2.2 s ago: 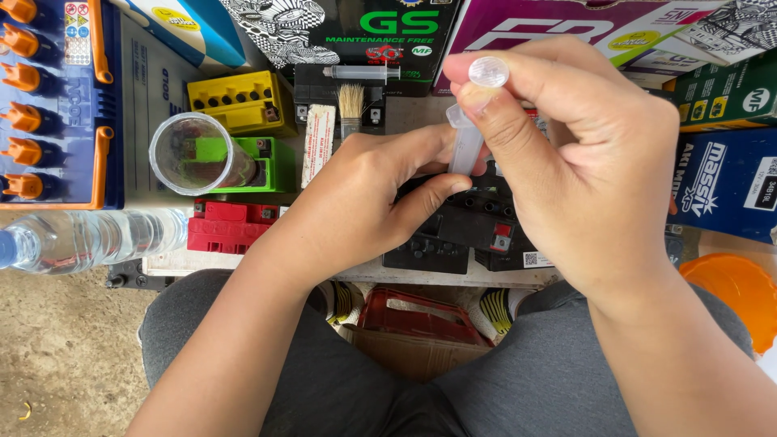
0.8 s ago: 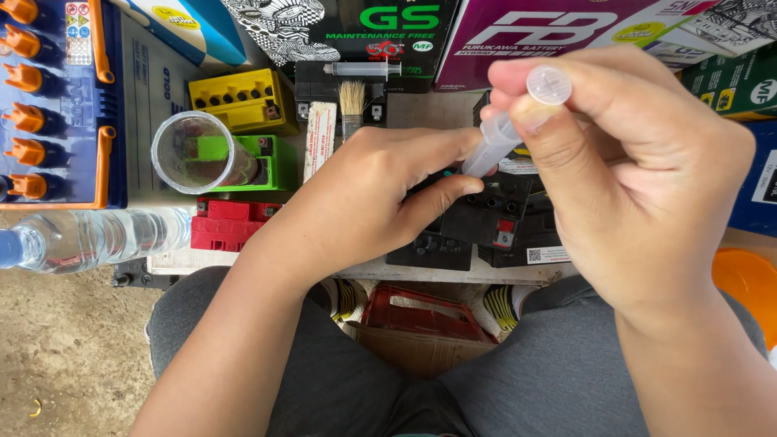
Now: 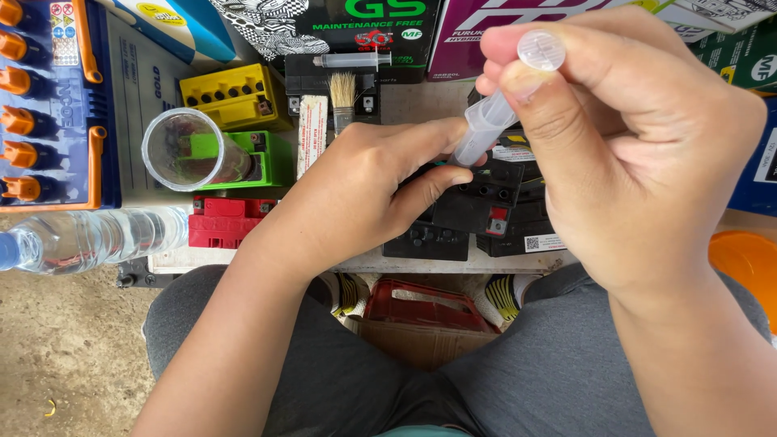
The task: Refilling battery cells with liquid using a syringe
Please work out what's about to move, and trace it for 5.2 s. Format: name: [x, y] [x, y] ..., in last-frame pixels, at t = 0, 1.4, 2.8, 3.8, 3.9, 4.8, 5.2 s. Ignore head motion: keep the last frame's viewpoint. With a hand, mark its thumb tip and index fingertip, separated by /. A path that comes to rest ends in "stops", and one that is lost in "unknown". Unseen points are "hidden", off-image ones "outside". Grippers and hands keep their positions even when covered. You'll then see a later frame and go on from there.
large clear plastic syringe with green-hub needle: [489, 118] [492, 121] [501, 116] [596, 94] [627, 82] [353, 182] [261, 217]
left hand: [467, 177]/[474, 152] [470, 182]/[470, 162] [469, 179]/[479, 162] [436, 141]/[433, 111] [437, 143]/[433, 120] [280, 195]/[312, 166] [208, 200]/[241, 183]
right hand: [521, 50]/[502, 36] [598, 29]/[559, 20] outside/[625, 4] outside/[679, 1] outside [440, 201]/[434, 163] [327, 285]/[306, 166]

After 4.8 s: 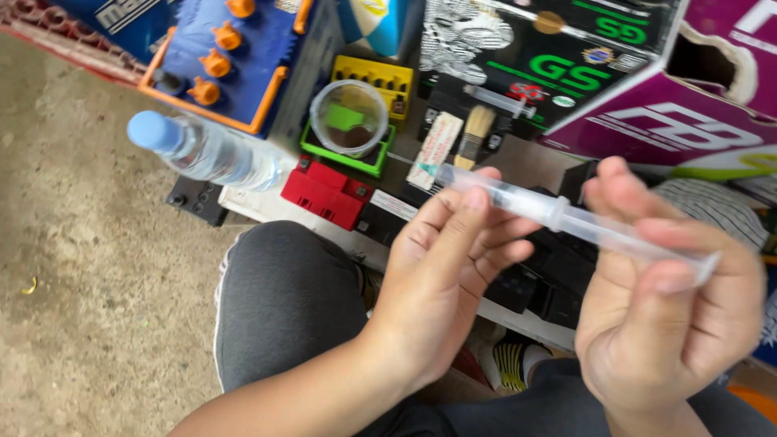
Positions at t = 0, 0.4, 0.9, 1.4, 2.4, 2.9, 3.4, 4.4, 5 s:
large clear plastic syringe with green-hub needle: [559, 215] [446, 208] [439, 212] [428, 204] [415, 190] [413, 184] [604, 142] [736, 231] [701, 228]
left hand: [479, 198]/[499, 183] [400, 174]/[420, 170] [400, 176]/[421, 188] [392, 171]/[417, 203] [391, 170]/[414, 187] [395, 170]/[415, 185] [457, 203]/[491, 197] [536, 208]/[544, 225] [548, 209]/[552, 218]
right hand: [675, 266]/[651, 229] [537, 295]/[504, 182] [504, 284]/[448, 189] [479, 252]/[443, 189] [460, 227]/[439, 187] [457, 213]/[446, 190] [668, 177]/[676, 120] outside/[752, 175] [748, 215]/[717, 174]

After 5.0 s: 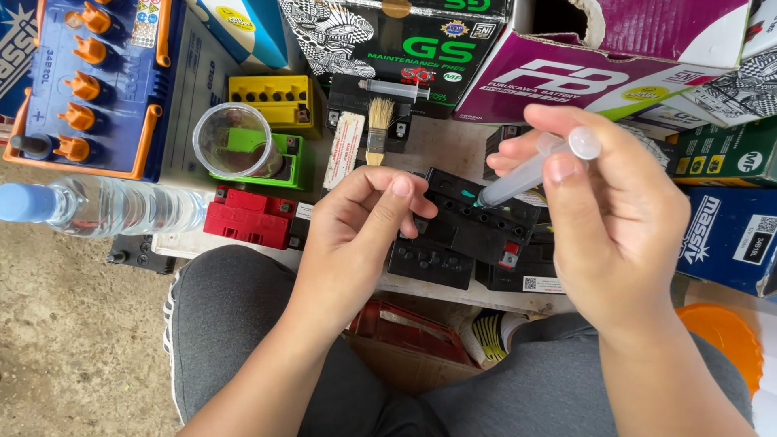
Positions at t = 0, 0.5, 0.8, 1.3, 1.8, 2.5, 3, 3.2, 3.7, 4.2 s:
large clear plastic syringe with green-hub needle: [532, 172] [498, 203] [490, 200] [499, 171] [508, 163] [516, 163] [524, 165] [495, 170] [496, 170] [497, 157]
left hand: [406, 186]/[422, 193] [412, 188]/[428, 195] [402, 184]/[431, 190] [405, 183]/[433, 193] [408, 184]/[434, 192] [419, 186]/[439, 193] [424, 188]/[444, 191] [424, 189]/[442, 193] [423, 187]/[439, 190] [503, 198]/[527, 158]
right hand: [558, 151]/[536, 118] [507, 207]/[478, 171] [499, 209]/[471, 169] [510, 159]/[496, 115] [536, 143]/[508, 99] [549, 138]/[517, 109] [560, 145]/[527, 106] [514, 150]/[478, 117] [519, 153]/[481, 117] [520, 135]/[482, 108]

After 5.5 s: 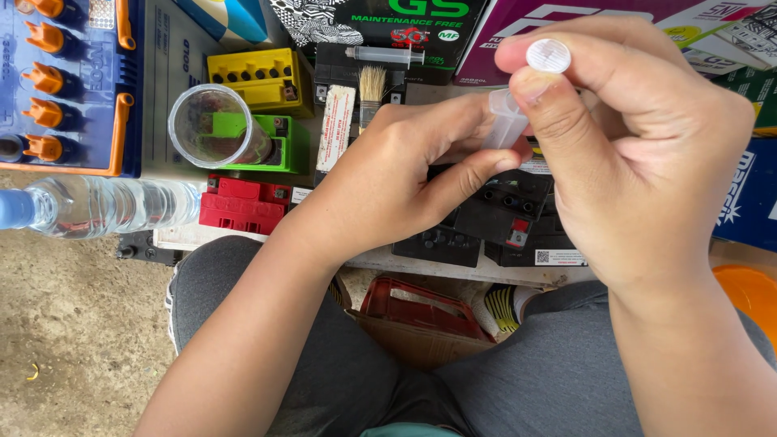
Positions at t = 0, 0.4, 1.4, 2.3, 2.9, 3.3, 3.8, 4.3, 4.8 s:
large clear plastic syringe with green-hub needle: [510, 115] [517, 126] [520, 132] [534, 129] [541, 129] [553, 136] [554, 134] [586, 137] [677, 130]
left hand: [512, 164]/[507, 145] [518, 175]/[537, 132] [516, 180]/[524, 152] [520, 183]/[530, 149] [524, 185]/[538, 142] [526, 188]/[540, 153] [525, 187]/[541, 146] [531, 190]/[566, 142] [555, 216]/[577, 88]
right hand: [532, 58]/[516, 53] [547, 91]/[524, 72] [549, 80]/[537, 74] [549, 68]/[547, 58] [542, 81]/[550, 51] [532, 106]/[543, 68] [525, 114]/[539, 63] [523, 129]/[544, 68] [606, 141]/[618, 94]

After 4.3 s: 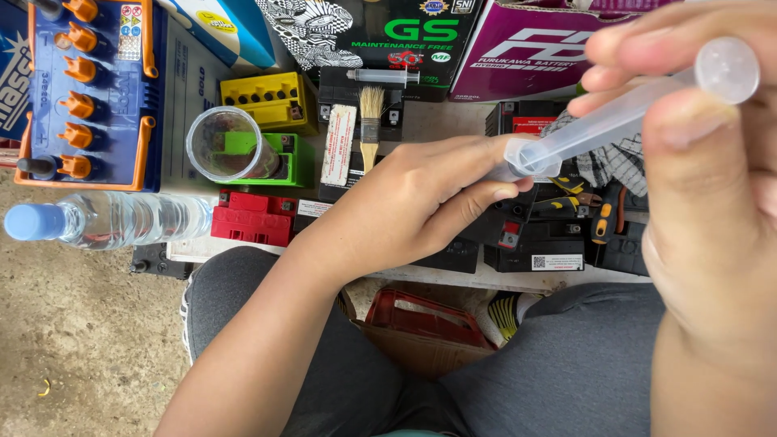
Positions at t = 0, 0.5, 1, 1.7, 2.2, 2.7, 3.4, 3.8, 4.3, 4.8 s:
large clear plastic syringe with green-hub needle: [552, 148] [631, 140] [541, 172] [341, 236] [327, 220] [313, 217] [304, 205] [306, 200] [301, 193] [495, 96]
left hand: [508, 196]/[537, 153] [528, 218]/[538, 107] [454, 239]/[475, 183] [278, 203]/[335, 191] [267, 190]/[321, 177] [260, 186]/[314, 176] [260, 184]/[314, 175] [266, 185]/[322, 174] [279, 184]/[331, 173] [360, 229]/[419, 197]
right hand: [497, 142]/[512, 90] [572, 151]/[579, 110] [559, 169]/[557, 126] [370, 339]/[337, 200] [372, 307]/[313, 194] [316, 295]/[304, 195] [324, 249]/[308, 188] [340, 235]/[328, 194] [334, 220]/[325, 196] [570, 93]/[565, 50]

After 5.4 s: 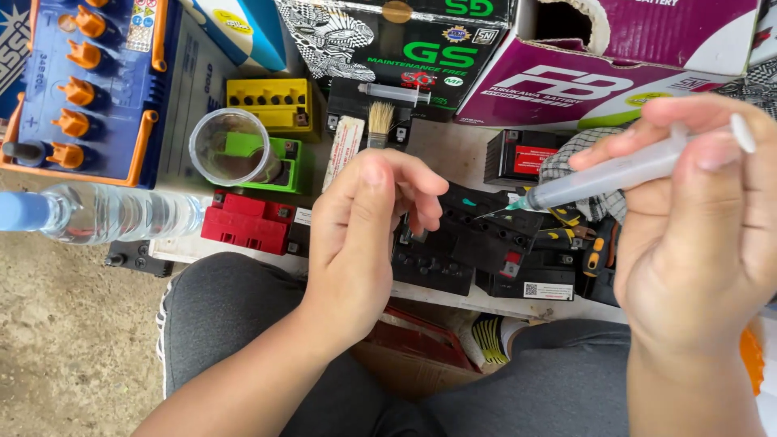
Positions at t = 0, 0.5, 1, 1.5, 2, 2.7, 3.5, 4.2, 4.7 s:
large clear plastic syringe with green-hub needle: [619, 172] [572, 178] [494, 198] [505, 201] [510, 193] [507, 205] [535, 165] [521, 168] [495, 178]
left hand: [376, 171]/[441, 191] [389, 156]/[447, 180] [383, 146]/[429, 154] [391, 145]/[432, 154] [395, 146]/[435, 155] [396, 149]/[435, 158] [415, 152]/[451, 160] [455, 172]/[457, 146] [467, 193]/[457, 124]
right hand: [713, 143]/[662, 118] [627, 149]/[588, 124] [496, 195]/[473, 152] [514, 191]/[488, 151] [525, 184]/[497, 152] [521, 203]/[493, 166] [575, 126]/[538, 94] [552, 143]/[526, 102] [512, 168]/[481, 123]

